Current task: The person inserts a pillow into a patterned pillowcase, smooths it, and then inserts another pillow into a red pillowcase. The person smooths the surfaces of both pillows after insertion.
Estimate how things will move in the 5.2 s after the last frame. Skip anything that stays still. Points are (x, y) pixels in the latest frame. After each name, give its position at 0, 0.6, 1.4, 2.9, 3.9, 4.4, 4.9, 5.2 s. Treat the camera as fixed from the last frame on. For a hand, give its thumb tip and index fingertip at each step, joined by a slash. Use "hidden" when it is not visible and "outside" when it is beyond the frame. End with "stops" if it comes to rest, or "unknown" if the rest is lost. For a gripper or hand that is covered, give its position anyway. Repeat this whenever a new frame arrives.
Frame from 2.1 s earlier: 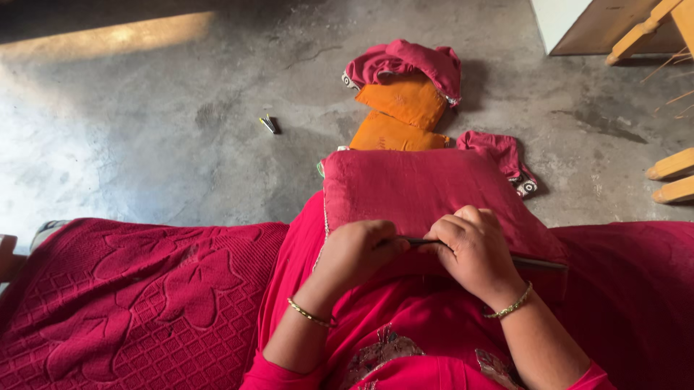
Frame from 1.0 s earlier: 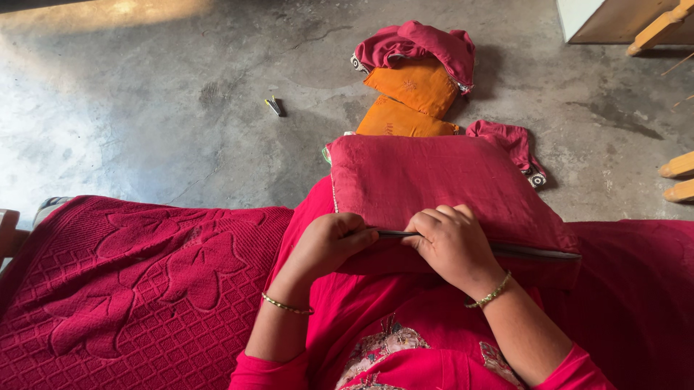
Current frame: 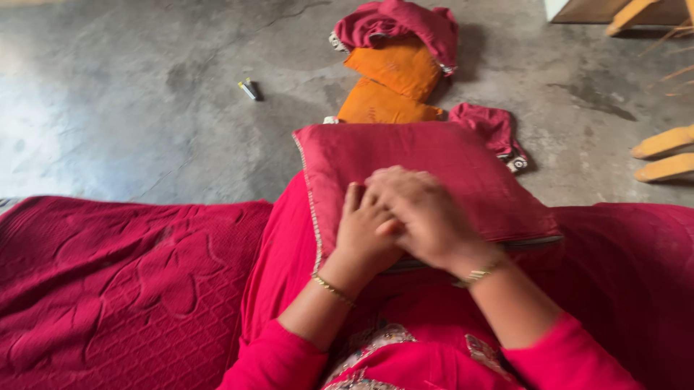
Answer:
pillow in patterned cover with red back: (421, 190) (409, 192) (403, 186) (391, 191) (371, 191) (368, 195) (385, 203) (384, 203)
left hand: (404, 233)/(403, 204) (363, 203)/(346, 168) (358, 206)/(363, 174) (269, 143)/(265, 130) (376, 169)/(366, 143) (368, 174)/(363, 148) (378, 175)/(362, 154) (293, 164)/(279, 163)
right hand: (376, 227)/(378, 197) (511, 176)/(522, 170) (507, 190)/(512, 175) (404, 335)/(406, 322) (475, 174)/(491, 150) (387, 163)/(394, 142) (439, 144)/(450, 141) (330, 193)/(316, 160)

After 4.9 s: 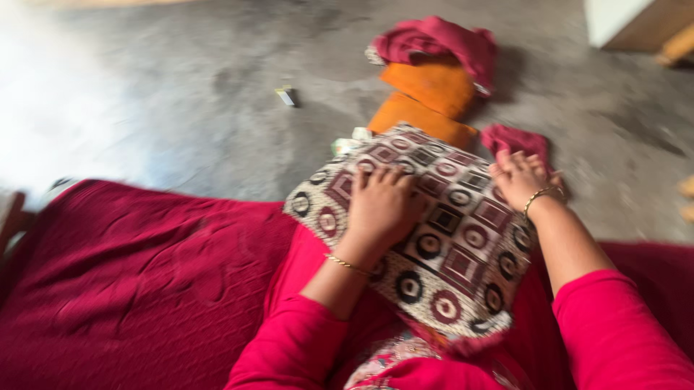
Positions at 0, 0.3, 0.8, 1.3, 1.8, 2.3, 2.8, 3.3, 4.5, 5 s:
pillow in patterned cover with red back: (423, 222) (425, 225) (422, 219) (410, 247) (411, 236) (425, 236) (400, 234) (413, 238) (418, 224) (421, 233)
left hand: (425, 197)/(411, 173) (339, 174)/(325, 171) (338, 204)/(315, 207) (342, 298)/(306, 299) (453, 220)/(437, 202) (395, 168)/(397, 157) (387, 183)/(385, 156) (402, 173)/(391, 147) (411, 209)/(406, 178) (404, 204)/(405, 177)
right hand: (486, 168)/(496, 165) (370, 206)/(360, 171) (422, 316)/(384, 259) (349, 288)/(336, 232) (402, 250)/(410, 225) (413, 239)/(417, 202) (369, 171)/(367, 146) (484, 173)/(507, 148) (477, 273)/(498, 229) (391, 267)/(416, 233)

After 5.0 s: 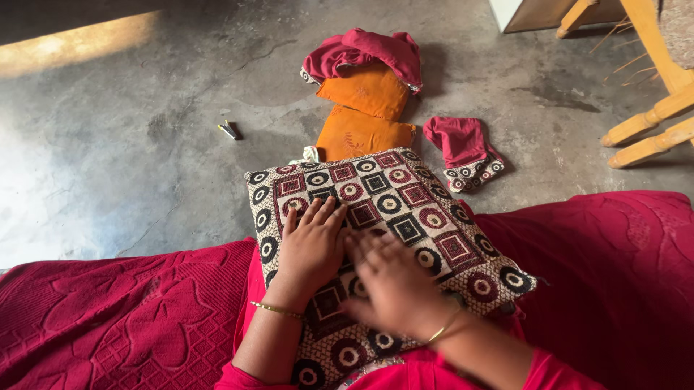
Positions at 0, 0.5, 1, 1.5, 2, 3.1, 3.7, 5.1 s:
pillow in patterned cover with red back: (369, 249) (363, 235) (369, 238) (376, 216) (356, 240) (361, 234) (367, 231) (360, 220)
left hand: (346, 226)/(342, 198) (387, 333)/(361, 269) (299, 211)/(271, 192) (254, 207)/(254, 207) (292, 356)/(295, 352) (340, 255)/(310, 221) (342, 255)/(322, 219) (377, 226)/(352, 185)
right hand: (346, 292)/(365, 250) (398, 257)/(407, 213) (381, 305)/(373, 254) (492, 215)/(475, 203) (301, 313)/(290, 257) (374, 252)/(382, 210) (316, 217)/(312, 185) (363, 219)/(354, 187)

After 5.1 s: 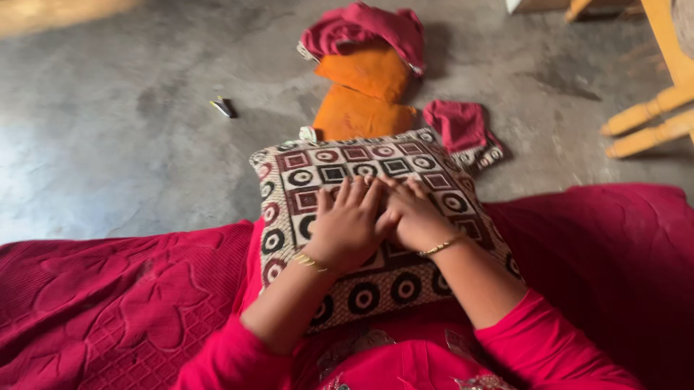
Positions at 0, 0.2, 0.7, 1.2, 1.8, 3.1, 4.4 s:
pillow in patterned cover with red back: (374, 214) (366, 215) (375, 215) (356, 204) (362, 220) (352, 223) (357, 209)
left hand: (392, 221)/(367, 179) (363, 224)/(342, 186) (397, 250)/(382, 207) (403, 244)/(379, 200) (288, 279)/(259, 240) (354, 266)/(326, 226) (349, 256)/(320, 216)
right hand: (377, 214)/(368, 180) (408, 209)/(413, 178) (392, 265)/(402, 218) (435, 230)/(443, 201) (404, 264)/(400, 228) (336, 162)/(341, 153) (445, 205)/(454, 183)

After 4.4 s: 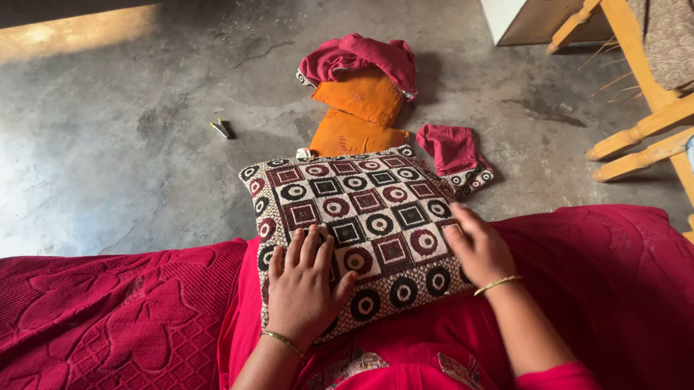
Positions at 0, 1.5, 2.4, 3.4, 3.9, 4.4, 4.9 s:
pillow in patterned cover with red back: (360, 225) (365, 225) (380, 218) (383, 253) (377, 265) (378, 262) (389, 247)
left hand: (352, 274)/(323, 233) (355, 250)/(343, 217) (332, 187)/(313, 163) (317, 328)/(301, 328) (418, 239)/(395, 194) (367, 215)/(335, 182) (310, 169)/(283, 174)
right hand: (450, 223)/(458, 200) (350, 241)/(350, 207) (431, 289)/(421, 240) (349, 343)/(318, 287) (400, 234)/(393, 202) (337, 195)/(338, 183) (438, 151)/(438, 163)

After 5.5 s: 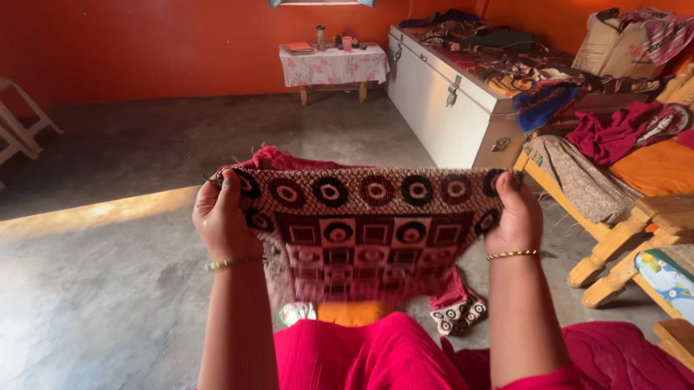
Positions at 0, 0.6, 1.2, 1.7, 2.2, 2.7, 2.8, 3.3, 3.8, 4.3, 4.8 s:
pillow in patterned cover with red back: (363, 233) (372, 256) (355, 265) (337, 271) (339, 282) (362, 250) (361, 258) (368, 341) (358, 340) (359, 333) (357, 329)
left hand: (230, 176)/(235, 175) (391, 187)/(385, 170) (311, 190)/(307, 178) (214, 213)/(218, 218) (166, 232)/(172, 235) (274, 255)/(280, 246) (280, 270)/(284, 262) (301, 322)/(266, 326) (352, 344)/(337, 306) (387, 373)/(362, 330) (283, 333)/(255, 308)
right hand: (504, 173)/(499, 169) (383, 137)/(380, 140) (393, 203)/(393, 204) (473, 226)/(435, 202) (519, 208)/(504, 208) (449, 255)/(433, 245) (443, 258)/(439, 250) (436, 313)/(450, 304) (383, 347)/(381, 318) (373, 370)/(362, 329) (428, 336)/(441, 304)

